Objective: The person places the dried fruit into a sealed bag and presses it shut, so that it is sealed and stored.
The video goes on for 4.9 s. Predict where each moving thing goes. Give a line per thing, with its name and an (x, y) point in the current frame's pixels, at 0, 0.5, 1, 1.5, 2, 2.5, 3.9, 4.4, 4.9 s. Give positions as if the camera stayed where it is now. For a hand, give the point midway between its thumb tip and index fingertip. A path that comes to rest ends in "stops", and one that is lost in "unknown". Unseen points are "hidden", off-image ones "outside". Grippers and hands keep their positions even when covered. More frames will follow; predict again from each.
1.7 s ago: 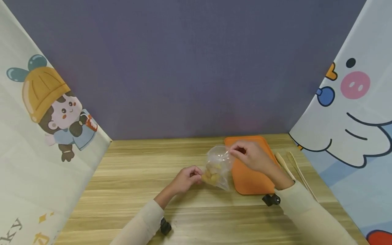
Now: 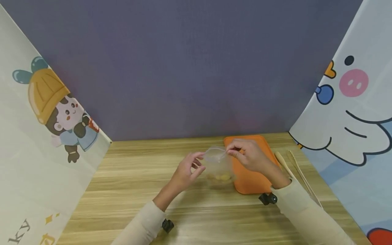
left hand: (206, 162) (210, 165) (212, 160) (211, 155) (212, 153) (208, 149) (207, 152) (204, 149) (204, 155)
right hand: (229, 154) (230, 157) (234, 153) (231, 158) (226, 180) (226, 182) (230, 156) (231, 152) (231, 152)

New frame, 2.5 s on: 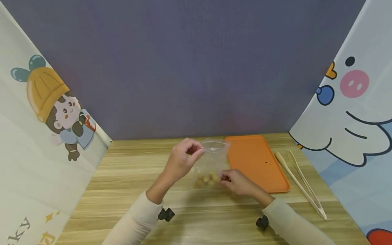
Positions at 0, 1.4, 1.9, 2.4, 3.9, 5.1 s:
clear zip bag of dried fruit: (210, 165) (211, 170) (211, 168) (213, 170) stops
left hand: (205, 152) (203, 155) (200, 153) (200, 158) (201, 161) (203, 162)
right hand: (222, 185) (227, 160) (228, 156) (228, 156) (228, 157) (230, 162)

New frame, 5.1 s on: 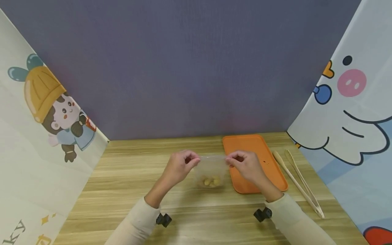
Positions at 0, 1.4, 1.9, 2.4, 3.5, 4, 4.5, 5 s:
left hand: (201, 162) (204, 164) (206, 166) (210, 169) stops
right hand: (228, 162) (223, 163) (221, 164) (217, 168) (215, 168) (216, 167) (219, 167) (222, 166)

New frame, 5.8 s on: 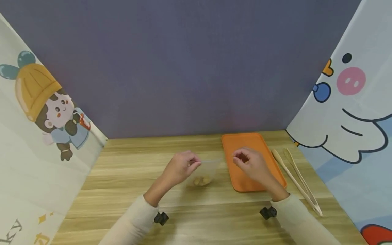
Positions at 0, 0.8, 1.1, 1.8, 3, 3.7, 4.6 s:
clear zip bag of dried fruit: (203, 172) (209, 175) (209, 177) (210, 176) (208, 185) (207, 188) (206, 188)
left hand: (202, 165) (207, 167) (206, 167) (206, 167) (197, 175) (198, 166) (196, 170)
right hand: (233, 160) (221, 165) (224, 166) (225, 165) (227, 173) (225, 169) (220, 171)

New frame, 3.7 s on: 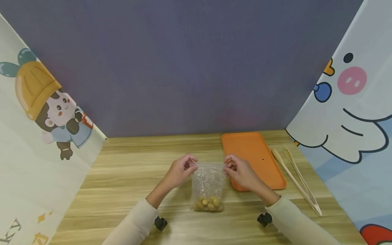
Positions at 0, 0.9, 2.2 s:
clear zip bag of dried fruit: (208, 188) (207, 187) (205, 201)
left hand: (199, 166) (197, 169) (198, 185)
right hand: (225, 168) (220, 170) (217, 185)

